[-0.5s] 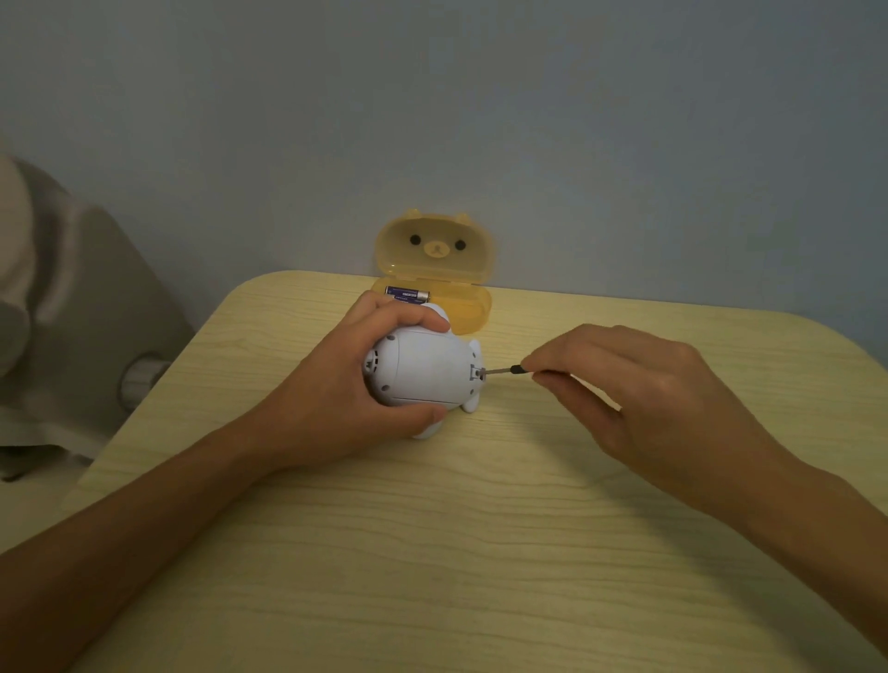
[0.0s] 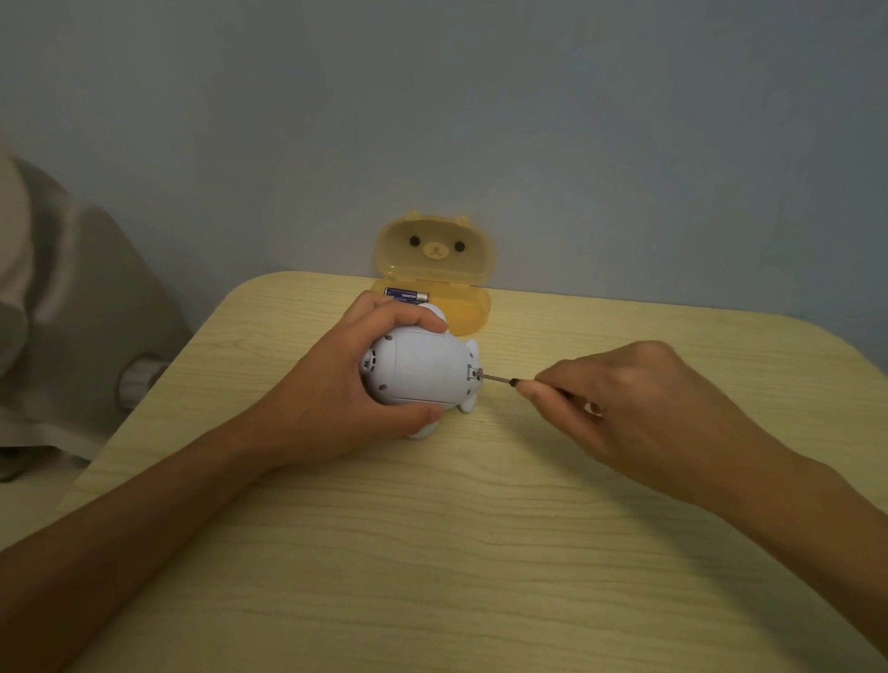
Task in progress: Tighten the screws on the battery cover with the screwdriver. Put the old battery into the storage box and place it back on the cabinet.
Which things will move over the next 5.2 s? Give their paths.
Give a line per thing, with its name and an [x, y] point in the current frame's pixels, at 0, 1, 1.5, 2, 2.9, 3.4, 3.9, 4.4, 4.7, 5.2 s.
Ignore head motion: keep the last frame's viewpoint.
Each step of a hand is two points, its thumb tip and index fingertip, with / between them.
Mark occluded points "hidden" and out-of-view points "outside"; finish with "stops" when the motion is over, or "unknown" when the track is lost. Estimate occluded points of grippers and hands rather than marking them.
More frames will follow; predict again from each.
white toy airplane: [419, 370] [455, 420] [455, 420] [455, 420] [455, 420] [455, 420] [455, 420] [455, 420] hidden hidden
small black-handled screwdriver: [524, 386] [558, 421] [558, 421] [558, 421] [552, 425] [551, 316] hidden hidden hidden hidden
yellow bear-face storage box: [433, 282] [433, 282] [431, 280] [446, 313] [442, 328] [441, 267] hidden hidden hidden hidden
left hand: [438, 415]/[445, 327] [418, 256]/[407, 244] [379, 201]/[393, 233] [421, 309]/[410, 271] [435, 366]/[442, 281] [429, 315]/[428, 237] unknown
right hand: [531, 375]/[559, 400] [533, 295]/[531, 321] [488, 219]/[486, 286] [479, 309]/[486, 288] [563, 421]/[549, 415] [560, 316]/[555, 316] unknown

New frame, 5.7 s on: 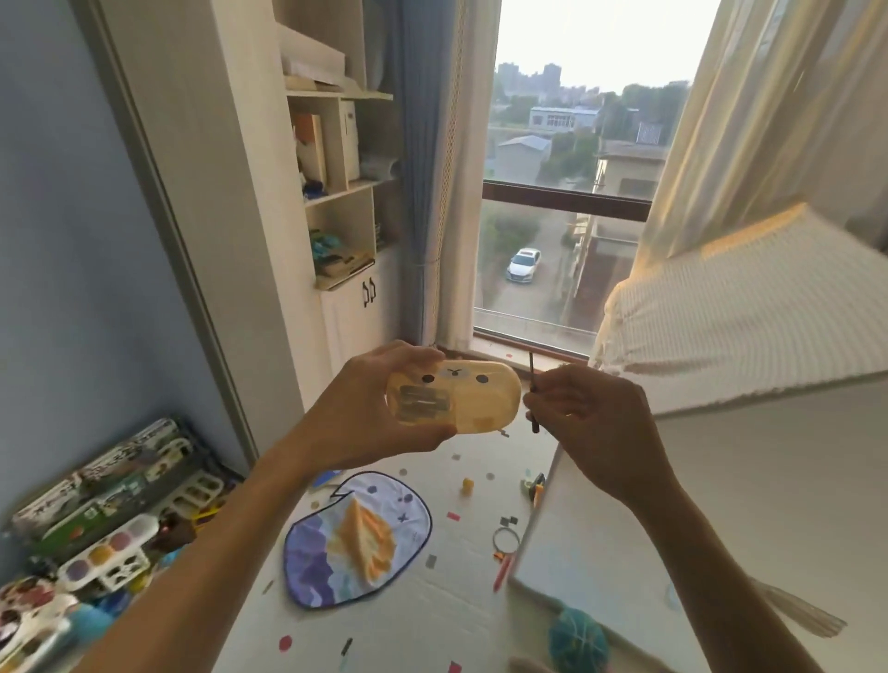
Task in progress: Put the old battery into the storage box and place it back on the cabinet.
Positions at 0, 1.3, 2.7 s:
small black-handled screwdriver: [533, 391] [446, 191] [372, 160]
yellow bear-face storage box: [454, 395] [420, 188] [362, 171]
left hand: [447, 431]/[443, 355] [419, 192]/[417, 178] [367, 175]/[353, 164]
right hand: [532, 401]/[533, 388] [445, 195]/[445, 192] [371, 161]/[373, 162]

